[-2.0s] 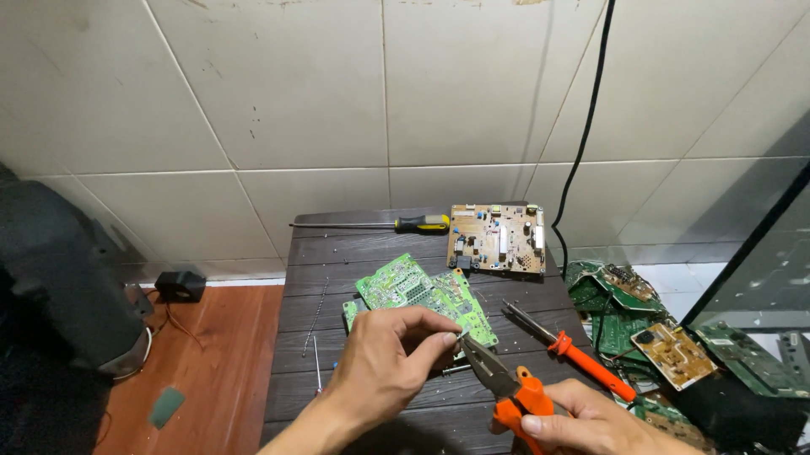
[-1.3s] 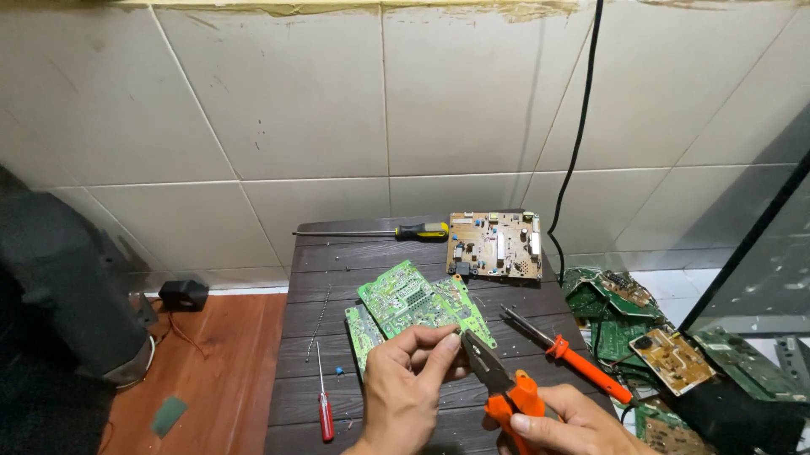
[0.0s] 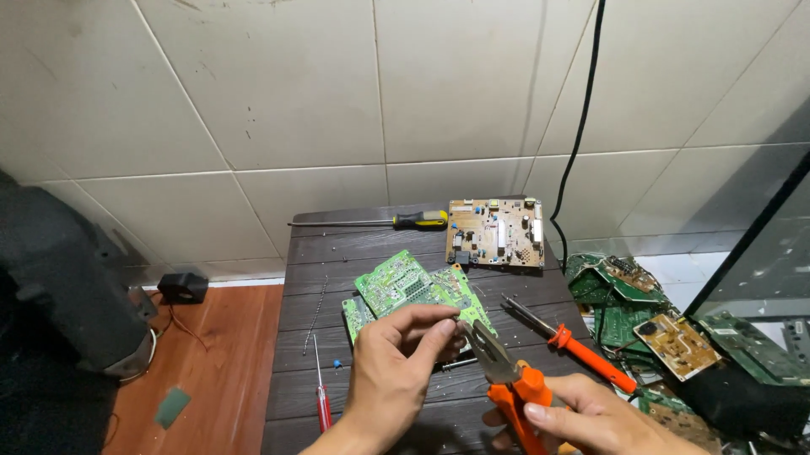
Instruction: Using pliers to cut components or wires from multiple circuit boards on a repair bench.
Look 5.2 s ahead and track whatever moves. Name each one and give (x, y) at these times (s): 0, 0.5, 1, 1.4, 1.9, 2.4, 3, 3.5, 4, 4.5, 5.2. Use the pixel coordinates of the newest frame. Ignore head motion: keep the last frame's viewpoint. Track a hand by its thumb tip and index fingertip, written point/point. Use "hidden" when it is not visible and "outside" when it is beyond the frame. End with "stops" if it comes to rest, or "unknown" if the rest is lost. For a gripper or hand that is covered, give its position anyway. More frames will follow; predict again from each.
orange-handled pliers: (518, 389) (508, 387) (511, 384) (511, 383) (516, 387) (518, 393) (511, 395) (512, 393) (516, 394) (516, 393) (527, 373)
left hand: (453, 326)/(461, 313) (451, 325)/(456, 318) (457, 331)/(461, 319) (460, 330)/(460, 322) (465, 339)/(463, 327) (467, 352)/(464, 338) (454, 335)/(453, 325) (457, 338)/(458, 328) (459, 345)/(460, 341) (464, 334)/(465, 330) (455, 327)/(457, 330)
right hand: (526, 400)/(494, 406) (510, 399)/(490, 413) (506, 403)/(497, 406) (504, 401)/(497, 404) (505, 405)/(512, 421) (503, 411)/(508, 420) (505, 406)/(499, 429) (503, 408)/(503, 425) (507, 417)/(501, 388) (508, 410)/(507, 414) (523, 395)/(509, 335)

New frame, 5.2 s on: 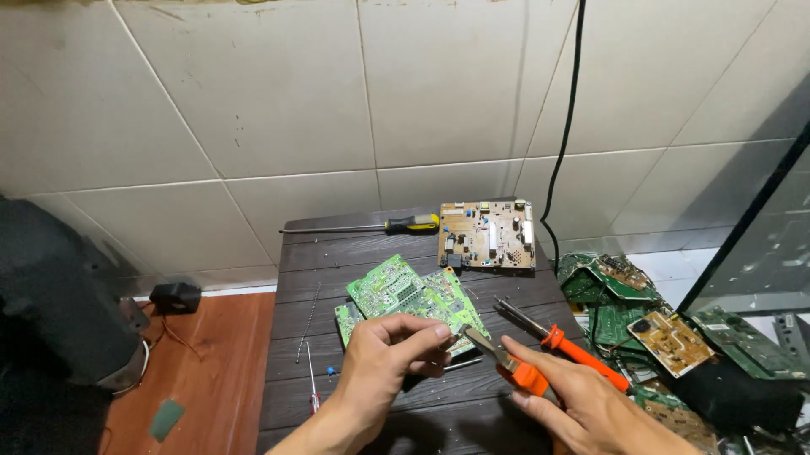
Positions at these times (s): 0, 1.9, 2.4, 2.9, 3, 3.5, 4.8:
orange-handled pliers: (523, 374) (560, 389) (562, 385) (563, 391) (557, 401) (504, 439) (475, 394)
small electronic component with wire leads: (456, 335) (503, 328) (514, 329) (511, 333) (501, 346) (430, 399) (420, 343)
left hand: (448, 330)/(450, 333) (88, 422)/(92, 407) unknown
right hand: (519, 397)/(504, 337) (555, 414)/(542, 382) (549, 389)/(542, 354) (549, 412)/(534, 365) (545, 426)/(528, 375) outside/(481, 408) (464, 415)/(461, 377)

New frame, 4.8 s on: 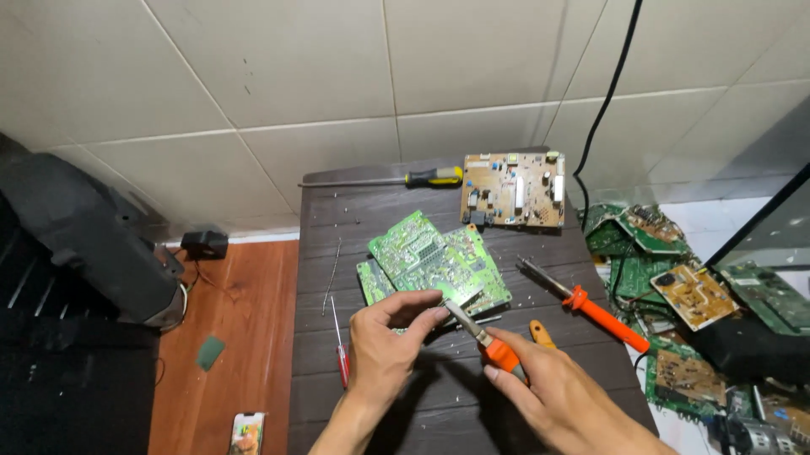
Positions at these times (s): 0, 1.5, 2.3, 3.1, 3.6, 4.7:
left hand: (445, 312)/(443, 297) (450, 301)/(444, 295) (453, 303)/(450, 292) (444, 301)/(451, 294) (433, 293)/(434, 279) (445, 309)/(451, 302)
right hand: (487, 370)/(484, 334) (491, 353)/(493, 306) (499, 356)/(496, 304) (501, 370)/(497, 304) (533, 332)/(504, 323) (492, 366)/(495, 312)

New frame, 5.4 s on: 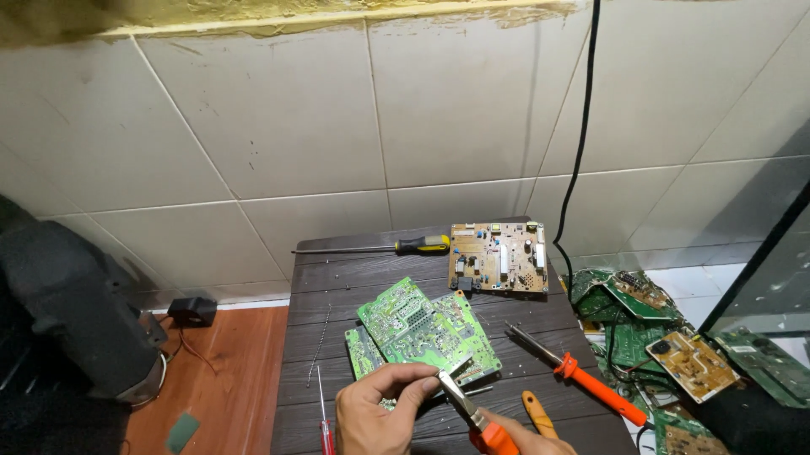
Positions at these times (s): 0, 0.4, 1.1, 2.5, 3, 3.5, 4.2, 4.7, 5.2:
orange-handled pliers: (491, 435) (498, 421) (500, 426) outside (489, 440) (494, 434) (493, 430) (494, 433) (498, 436)
small electronic component with wire leads: (439, 374) (417, 358) (441, 370) (426, 364) (422, 360) (424, 364) (452, 361) (442, 373) (442, 378)
left hand: (434, 379)/(437, 372) (413, 362)/(418, 356) (437, 377)/(441, 368) (421, 371)/(424, 354) (416, 370)/(419, 353) (419, 368)/(419, 351) (430, 376)/(432, 355) (435, 386)/(439, 367) (439, 387)/(436, 372)
right hand: outside/(481, 403) (489, 434)/(482, 395) (490, 440)/(483, 380) outside/(472, 443) outside outside/(475, 430) outside/(477, 431) outside/(486, 440) (485, 435)/outside

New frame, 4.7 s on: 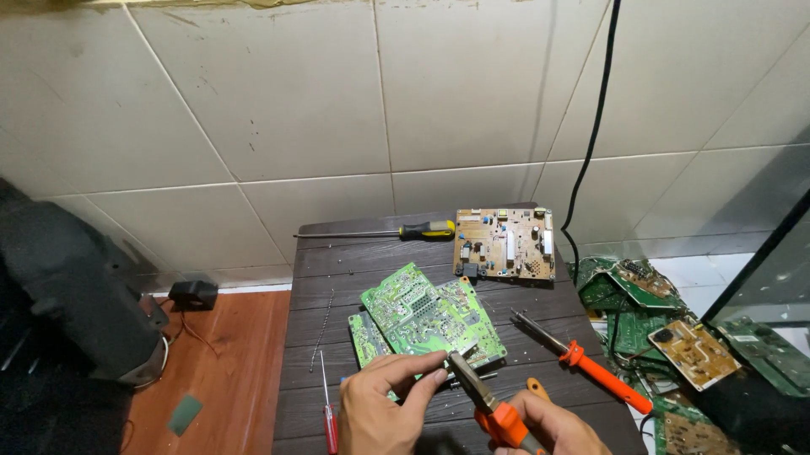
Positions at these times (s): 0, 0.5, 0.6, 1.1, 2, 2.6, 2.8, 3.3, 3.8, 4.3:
left hand: (442, 373)/(445, 355) (445, 374)/(442, 360) (444, 375)/(443, 364) (445, 378)/(446, 372) (439, 365)/(435, 357) (444, 369)/(439, 360) (447, 370)/(442, 361) (446, 372)/(444, 360) (445, 370)/(445, 365) (434, 359)/(433, 354)
right hand: (490, 444)/(491, 428) (491, 423)/(500, 445) (492, 423)/(498, 444) (495, 432)/(490, 443) (490, 434)/(498, 441) (491, 436)/(513, 449) (493, 440)/(516, 449) (493, 439)/(527, 451) (490, 436)/(519, 453) unknown

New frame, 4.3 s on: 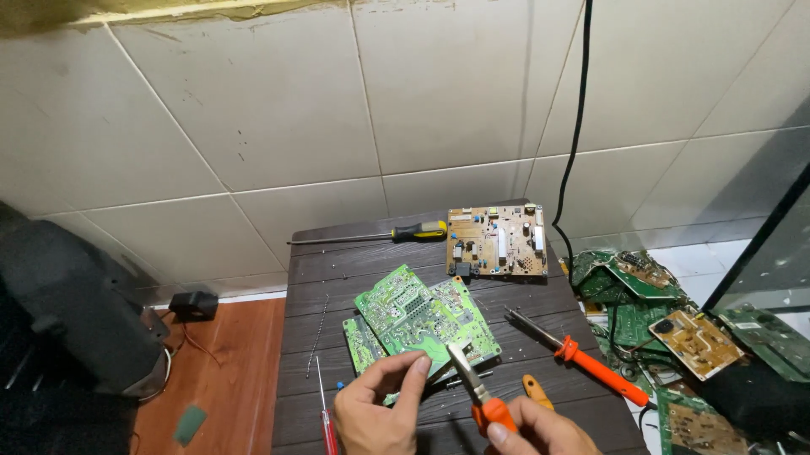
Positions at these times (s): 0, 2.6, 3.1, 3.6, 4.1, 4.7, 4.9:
small electronic component with wire leads: (427, 355) (416, 372) (383, 411) (355, 442) (355, 442) (363, 438) (404, 427)
left hand: (425, 361)/(425, 355) (408, 376)/(423, 362) (367, 429)/(376, 433) (334, 424)/(340, 415) outside (351, 447)/(353, 454) (401, 437)/(401, 436)

